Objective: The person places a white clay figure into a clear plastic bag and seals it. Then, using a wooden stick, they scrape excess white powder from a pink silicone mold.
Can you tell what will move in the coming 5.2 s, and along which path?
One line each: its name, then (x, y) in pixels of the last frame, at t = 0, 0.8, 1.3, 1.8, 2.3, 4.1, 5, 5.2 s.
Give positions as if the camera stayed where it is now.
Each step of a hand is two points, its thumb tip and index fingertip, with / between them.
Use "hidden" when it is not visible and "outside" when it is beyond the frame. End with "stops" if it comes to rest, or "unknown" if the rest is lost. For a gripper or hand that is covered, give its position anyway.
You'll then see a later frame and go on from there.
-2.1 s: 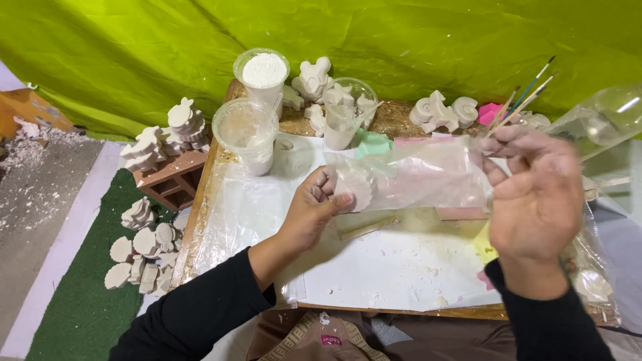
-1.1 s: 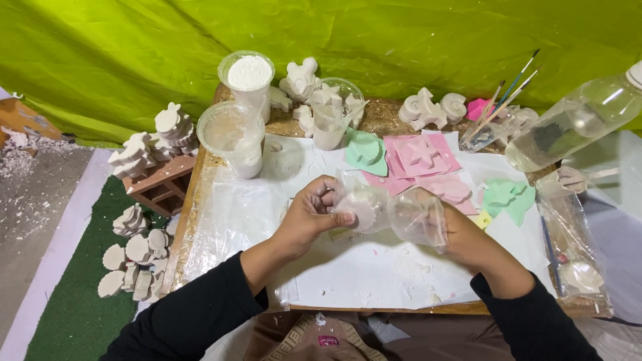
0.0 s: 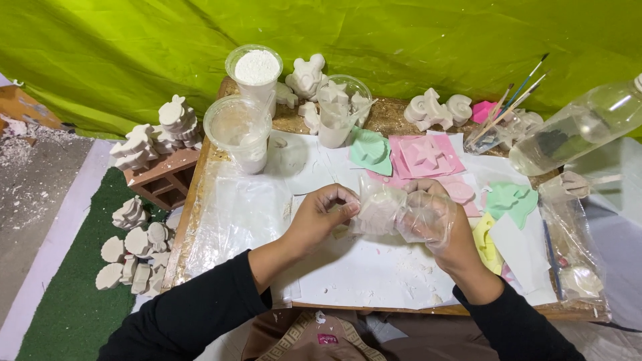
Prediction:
clear plastic bag: (399, 211) (398, 211) (389, 197) (391, 191) (411, 195) (391, 174) (385, 166) (375, 166)
white clay shell figure: (379, 214) (373, 212) (355, 203) (351, 201) (355, 207) (345, 190) (344, 189) (337, 190)
left hand: (359, 207)/(357, 205) (345, 197)/(352, 202) (359, 204)/(364, 189) (354, 207)/(357, 184) (358, 213)/(366, 187) (349, 193)/(353, 170) (344, 187)/(353, 183) (338, 187)/(343, 184)
right hand: (397, 215)/(404, 199) (400, 219)/(403, 203) (400, 197)/(393, 186) (451, 182)/(454, 162) (466, 159)/(458, 161) unknown

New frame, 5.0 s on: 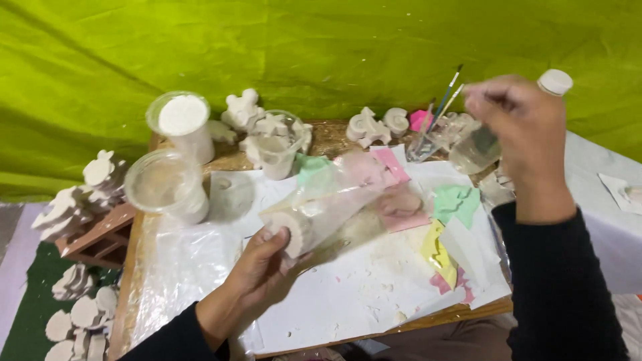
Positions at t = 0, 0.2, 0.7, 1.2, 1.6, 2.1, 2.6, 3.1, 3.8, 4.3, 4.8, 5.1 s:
clear plastic bag: (326, 201) (321, 198) (316, 203) (316, 201) (318, 200) (317, 201) (317, 200) (322, 200) (304, 204) (292, 190) (296, 193) (304, 192)
white clay shell figure: (289, 232) (286, 230) (285, 231) (284, 231) (285, 231) (284, 231) (286, 230) (286, 232) (285, 232) (273, 225) stops
wooden-handled paintbrush: hidden (311, 196) (308, 201) (308, 198) (309, 198) (309, 198) (310, 198) (312, 196) (300, 193) (289, 185) (301, 186) (298, 183)
left hand: (287, 231)/(299, 222) (285, 228)/(292, 222) (282, 231)/(287, 220) (282, 231)/(289, 219) (283, 231)/(288, 217) (283, 231)/(291, 214) (285, 231)/(289, 219) (287, 227)/(289, 227) (280, 228)/(292, 211) (263, 224)/(278, 201) (274, 237)/(287, 204) (272, 232)/(286, 205)
right hand: (462, 113)/(460, 103) (448, 126)/(447, 125) (437, 131)/(439, 134) (439, 132)/(438, 138) (440, 134)/(440, 138) (440, 135)/(440, 138) (441, 142)/(457, 134) (459, 132)/(470, 130) (333, 188)/(341, 190) (327, 216)/(347, 138) (359, 157)/(362, 134) (355, 183)/(361, 185)

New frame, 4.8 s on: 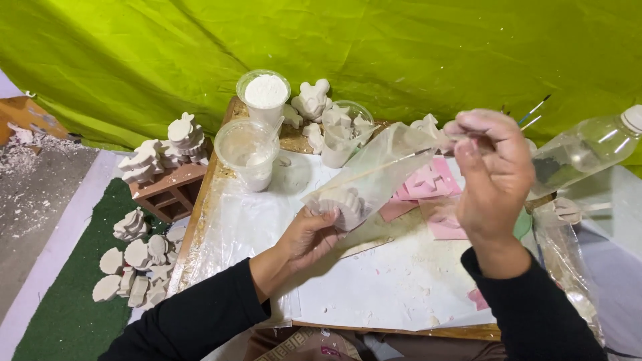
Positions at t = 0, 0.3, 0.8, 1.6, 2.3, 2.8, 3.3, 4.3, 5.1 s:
clear plastic bag: (373, 174) (381, 176) (420, 192) outside (623, 273) (560, 260) (552, 231) stops
white clay shell figure: (341, 207) (339, 204) (390, 217) (600, 314) (580, 312) hidden hidden (530, 279) (530, 279)
wooden-handled paintbrush: (369, 172) (367, 169) (412, 187) (609, 279) (581, 272) hidden hidden hidden hidden
white paper square: (518, 270) (518, 270) (518, 270) (518, 270) (526, 269) (475, 254) (453, 255) hidden hidden
left hand: (338, 213)/(349, 188) (336, 209)/(348, 189) (362, 223)/(373, 216) (461, 299)/(481, 277) (510, 349)/(502, 294) (462, 333)/(469, 282) (411, 276)/(402, 256) (291, 218)/(292, 204) (271, 279)/(285, 254)
right hand: (450, 149)/(456, 128) (436, 174)/(439, 177) (434, 233)/(452, 177) (631, 284)/(624, 282) (595, 276)/(594, 274) (540, 260)/(557, 257) (472, 260)/(481, 233) (287, 244)/(288, 230) (408, 170)/(416, 169)

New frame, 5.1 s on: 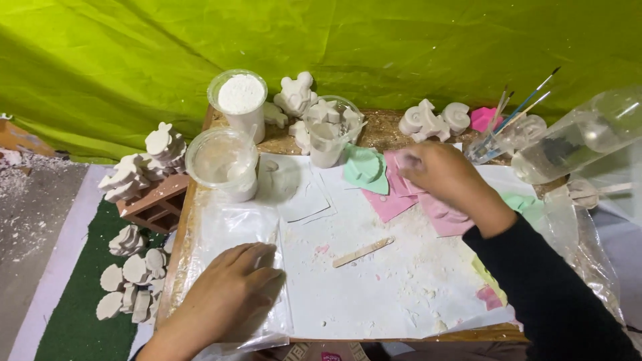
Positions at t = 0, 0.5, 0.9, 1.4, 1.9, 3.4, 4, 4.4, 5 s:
pink square starfish silicone mold: (423, 169) (423, 169) (421, 167) (419, 170) (422, 161) (360, 237) (356, 240) (355, 232) (351, 217)
thin pink silicone mold: (454, 170) (454, 170) (446, 168) (436, 166) (423, 163) (364, 236) (362, 236) (398, 244) hidden
dark pink silicone mold: hidden hidden hidden hidden hidden hidden hidden (354, 224) (349, 208)
left hand: (265, 300)/(276, 274) (264, 266)/(267, 260) (314, 274)/(287, 278) (324, 280)/(305, 281) (338, 264)/(332, 239) (359, 231)/(366, 222) (355, 217)/(364, 208) (344, 220)/(352, 201) (340, 214)/(345, 199)
right hand: (404, 170)/(414, 168) (430, 112)/(435, 120) (427, 181)/(411, 143) (418, 180)/(416, 157) (437, 162)/(428, 159) (383, 212)/(386, 206) (386, 249)/(387, 245) (432, 230)/(434, 221) (349, 247)/(351, 234)

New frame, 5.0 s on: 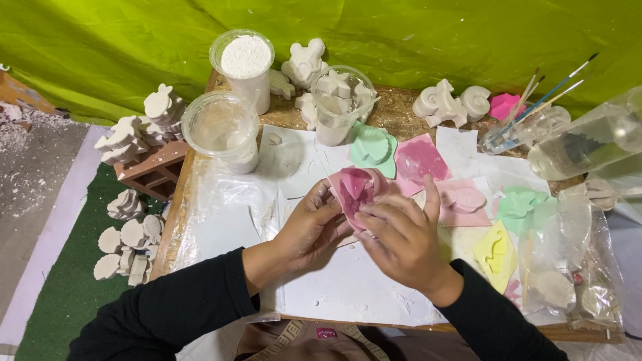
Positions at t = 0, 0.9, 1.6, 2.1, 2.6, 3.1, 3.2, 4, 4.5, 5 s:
pink square starfish silicone mold: (356, 201) (363, 212) (362, 213) (367, 216) (364, 220) (347, 202) (342, 197) (334, 190) (338, 194) (355, 207)
dark pink silicone mold: (355, 191) (368, 195) (379, 188) (408, 193) (437, 190) (424, 191) (423, 191) (413, 192) stops
flat wooden stick: (369, 235) (369, 235) (369, 235) (369, 235) (369, 235) (369, 235) (369, 235) (409, 180) (430, 178) (390, 192)
left hand: (345, 197)/(352, 181) (350, 203)/(363, 188) (356, 224)/(370, 194) (358, 241)/(372, 197) (349, 240)/(364, 202) (327, 210)/(346, 182) (326, 204)/(342, 175) (319, 196)/(331, 163) (325, 197)/(336, 169) (346, 207)/(359, 181)
right hand: (352, 232)/(355, 218) (374, 229)/(369, 221) (397, 209)/(390, 200) (394, 217)/(399, 189) (435, 183)/(445, 189) (422, 191)/(423, 184) (390, 213)/(391, 215) (437, 181)/(429, 174) (433, 192)/(422, 169) (394, 195)/(384, 181)

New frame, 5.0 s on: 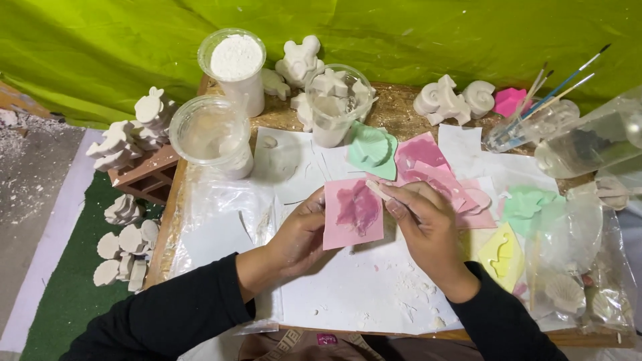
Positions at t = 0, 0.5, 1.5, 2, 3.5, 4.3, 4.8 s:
pink square starfish silicone mold: (353, 213) (355, 216) (356, 222) (351, 218) (356, 215) (360, 220) (346, 200)
flat wooden stick: (389, 201) (388, 200) (380, 210) (389, 206) (417, 216) (408, 215) (390, 257)
left hand: (344, 213)/(358, 185) (346, 219)/(362, 194) (350, 221)/(368, 204) (345, 218)/(365, 192) (343, 219)/(358, 196) (346, 220)/(361, 202) (342, 210)/(349, 186)
right hand: (394, 201)/(383, 186) (391, 203)/(382, 188) (386, 212)/(375, 199) (395, 209)/(384, 198) (382, 216)/(397, 229) (374, 220)/(388, 227) (365, 254)/(373, 257)

